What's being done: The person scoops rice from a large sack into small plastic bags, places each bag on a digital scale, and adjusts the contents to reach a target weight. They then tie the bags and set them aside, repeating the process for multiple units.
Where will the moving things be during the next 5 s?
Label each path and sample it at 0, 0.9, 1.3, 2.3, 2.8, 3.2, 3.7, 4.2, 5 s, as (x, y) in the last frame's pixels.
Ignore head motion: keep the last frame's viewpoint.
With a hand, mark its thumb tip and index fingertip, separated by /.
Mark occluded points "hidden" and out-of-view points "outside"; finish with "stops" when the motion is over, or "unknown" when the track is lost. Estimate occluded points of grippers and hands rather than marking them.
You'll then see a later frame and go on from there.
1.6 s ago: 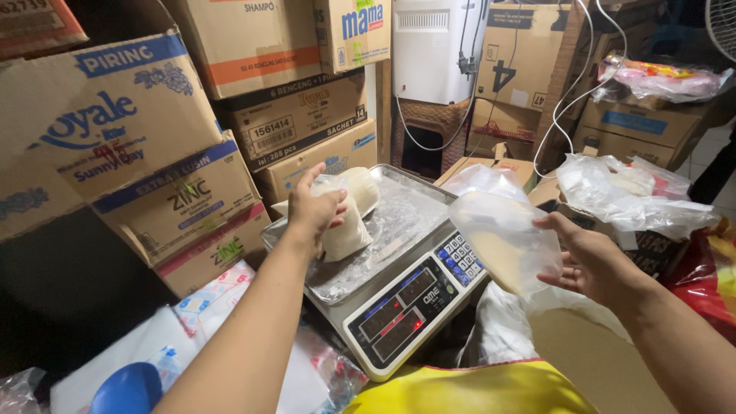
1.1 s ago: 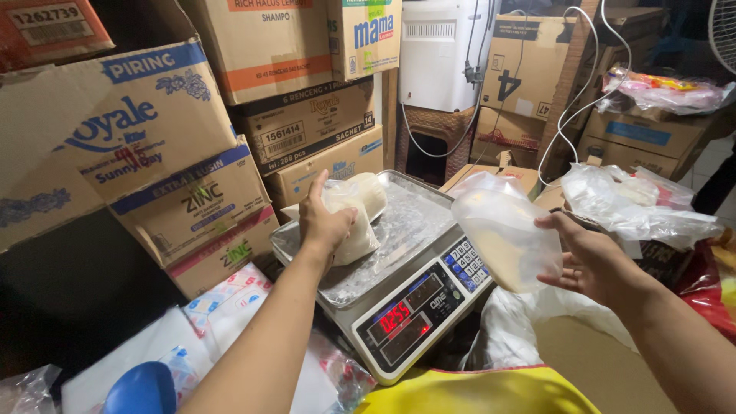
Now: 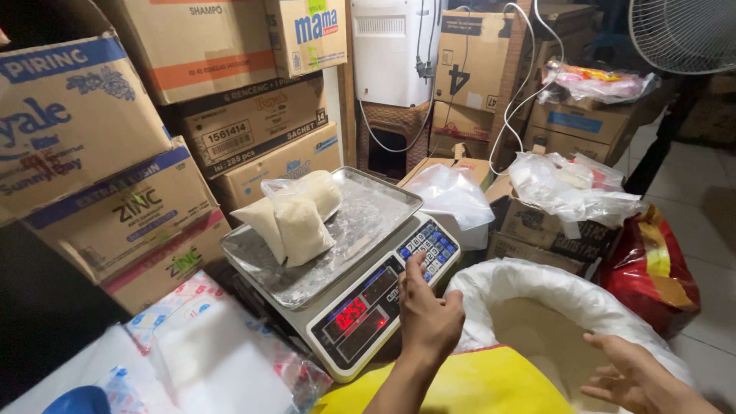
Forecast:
small clear bag of rice: (300, 225) (300, 225) (300, 225) (300, 225) (308, 224) (316, 226) (315, 224) (312, 219) (304, 217)
blue plastic spoon: (78, 404) (78, 404) outside (241, 268) (311, 149) (301, 179) (324, 183) (341, 187) (366, 208)
left hand: (450, 289)/(418, 251) (343, 312)/(310, 279) (98, 404)/(41, 409) (242, 268)/(247, 270) (283, 187)/(272, 189) (317, 213)/(290, 203) (316, 216)/(293, 201) (317, 224)/(289, 210) (331, 242)/(295, 231)
right hand: (590, 337)/(605, 343) (391, 299)/(380, 303) (261, 408)/(256, 408) (312, 291)/(305, 286) (367, 158)/(362, 158) (350, 149)/(359, 166) (361, 172)/(365, 174) (388, 182)/(390, 187) (417, 207)/(418, 221)

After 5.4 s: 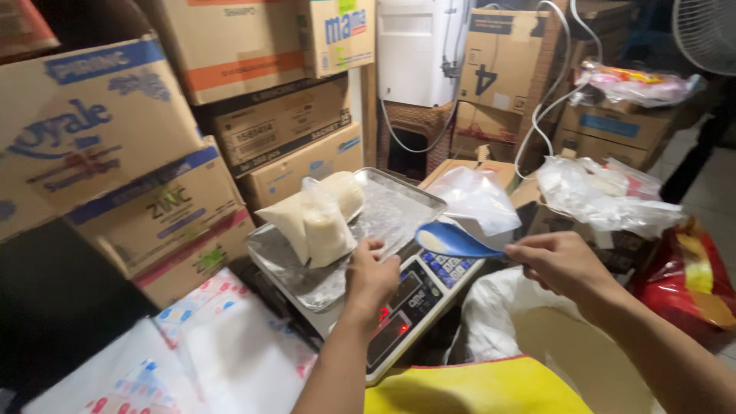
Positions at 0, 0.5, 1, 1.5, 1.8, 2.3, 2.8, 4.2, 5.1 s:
small clear bag of rice: (325, 230) (325, 230) (325, 230) (325, 230) (325, 230) (325, 230) (325, 230) (336, 233) (337, 400)
blue plastic spoon: (454, 241) (603, 292) (605, 309) (530, 290) (445, 286) (267, 336) (248, 353) (234, 351) (234, 351)
left hand: (396, 258)/(378, 244) (498, 297)/(488, 283) (496, 301)/(486, 287) (480, 294)/(464, 281) (397, 272)/(385, 275) (217, 319)/(233, 328) (218, 334)/(232, 340) (336, 192)/(331, 197) (353, 286)/(350, 298)
right hand: (511, 250)/(513, 265) (651, 326)/(651, 317) (656, 344)/(656, 337) (592, 309)/(593, 321) (510, 296)/(514, 308) (321, 351)/(316, 361) (288, 387)/(289, 385) (345, 197)/(340, 193) (394, 310)/(370, 287)

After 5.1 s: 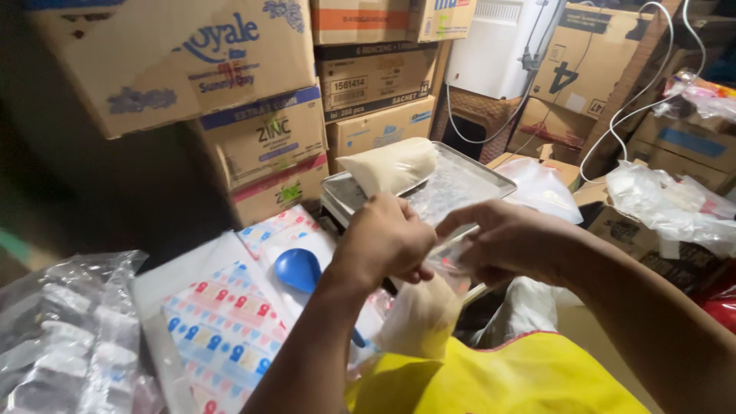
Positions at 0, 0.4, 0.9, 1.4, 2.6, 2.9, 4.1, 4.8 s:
small clear bag of rice: (421, 313) (428, 362) (436, 366) (456, 379) (457, 369) (444, 368) (451, 315) (404, 262)
left hand: (429, 232)/(423, 243) (415, 272)/(418, 277) (448, 261)/(441, 262) (470, 317)/(451, 287) (472, 321)/(468, 313) (451, 292)/(465, 313) (466, 244)/(486, 242) (402, 196)/(391, 202)
right hand: (460, 263)/(435, 242) (488, 270)/(468, 243) (441, 312)/(429, 280) (442, 283)/(431, 274) (454, 230)/(459, 260) (437, 217)/(426, 208) (518, 241)/(477, 235) (396, 212)/(387, 228)

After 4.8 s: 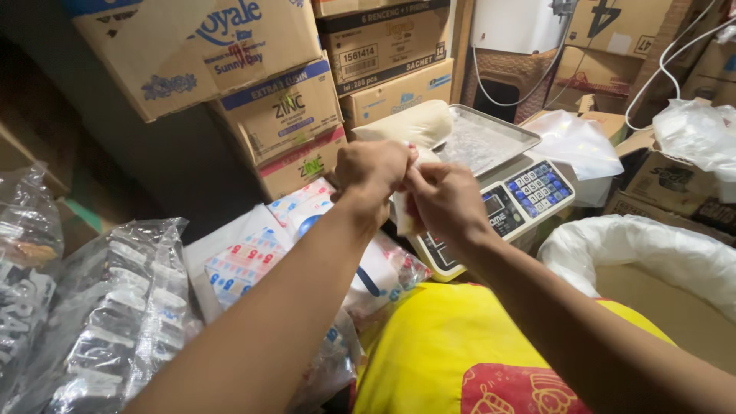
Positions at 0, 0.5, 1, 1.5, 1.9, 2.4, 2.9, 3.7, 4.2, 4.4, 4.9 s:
small clear bag of rice: (407, 209) (429, 272) (442, 305) (445, 309) (436, 300) (429, 298) (426, 302) (431, 303) (431, 293) stops
left hand: (411, 154)/(403, 162) (413, 213)/(421, 208) (435, 245)/(434, 240) (425, 265)/(422, 259) (407, 240)/(396, 228) (408, 249)/(409, 245) (416, 249)/(414, 250) (423, 233)/(421, 231) (414, 239)/(417, 227) (411, 236)/(415, 231) (410, 238)/(416, 233)
right hand: (407, 171)/(399, 187) (437, 209)/(430, 215) (438, 225)/(432, 244) (426, 258)/(419, 253) (426, 251)/(422, 245) (436, 254)/(425, 252) (429, 258)/(424, 249) (435, 254)/(427, 246) (423, 231)/(428, 240) (416, 226)/(424, 233) (414, 201)/(422, 225)

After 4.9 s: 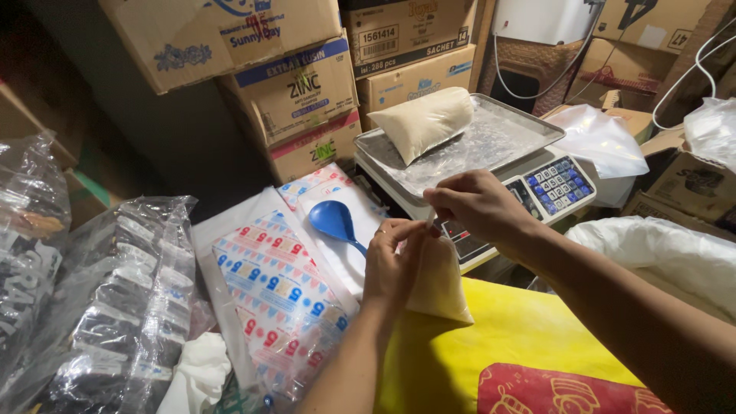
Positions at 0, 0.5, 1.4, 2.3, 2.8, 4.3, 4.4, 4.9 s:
small clear bag of rice: (438, 281) (444, 284) (451, 255) (457, 228) (446, 237) (621, 243) (645, 252) outside
empty clear plastic bag: hidden hidden hidden (386, 210) (382, 201) (547, 225) (574, 240) (715, 319)
left hand: (423, 230)/(429, 225) (423, 236)/(425, 234) (391, 257)/(384, 243) (394, 201)/(386, 212) (410, 205)/(408, 213) (514, 220)/(532, 222) (538, 231)/(558, 226) (691, 288)/(690, 286)
right hand: (428, 191)/(436, 216) (428, 189)/(438, 213) (444, 261)/(442, 247) (482, 219)/(439, 234) (471, 225)/(433, 234) (664, 232)/(596, 232) (694, 243)/(621, 241) outside/(733, 401)

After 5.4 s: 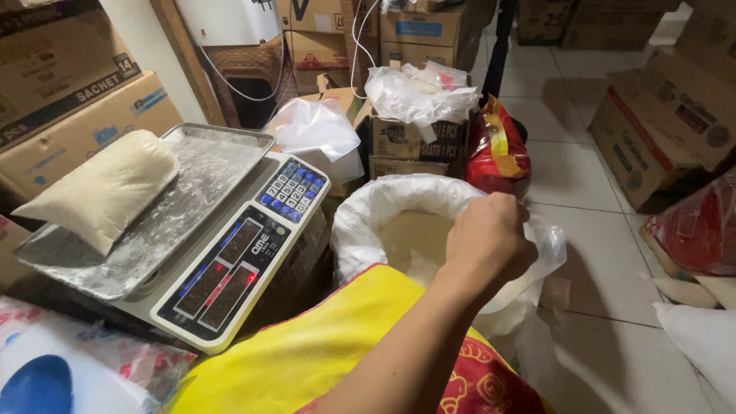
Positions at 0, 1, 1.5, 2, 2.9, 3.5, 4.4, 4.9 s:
translucent plastic scoop: hidden hidden hidden hidden hidden hidden (452, 285) (447, 238)
empty clear plastic bag: (535, 255) (456, 223) (450, 217) (406, 219) (382, 229) (383, 228) (390, 232) (392, 232)
left hand: (518, 237)/(520, 224) (432, 215)/(424, 212) (440, 220)/(412, 200) (393, 213)/(395, 203) (366, 238)/(367, 218) (368, 235)/(368, 214) (369, 237)/(375, 216) (366, 235)/(376, 213)
right hand: (682, 236)/(675, 219) (491, 217)/(482, 216) (477, 203)/(473, 201) (446, 205)/(434, 194) (413, 275)/(431, 279) (454, 258)/(441, 231) (461, 274)/(462, 273) (471, 240)/(469, 239)

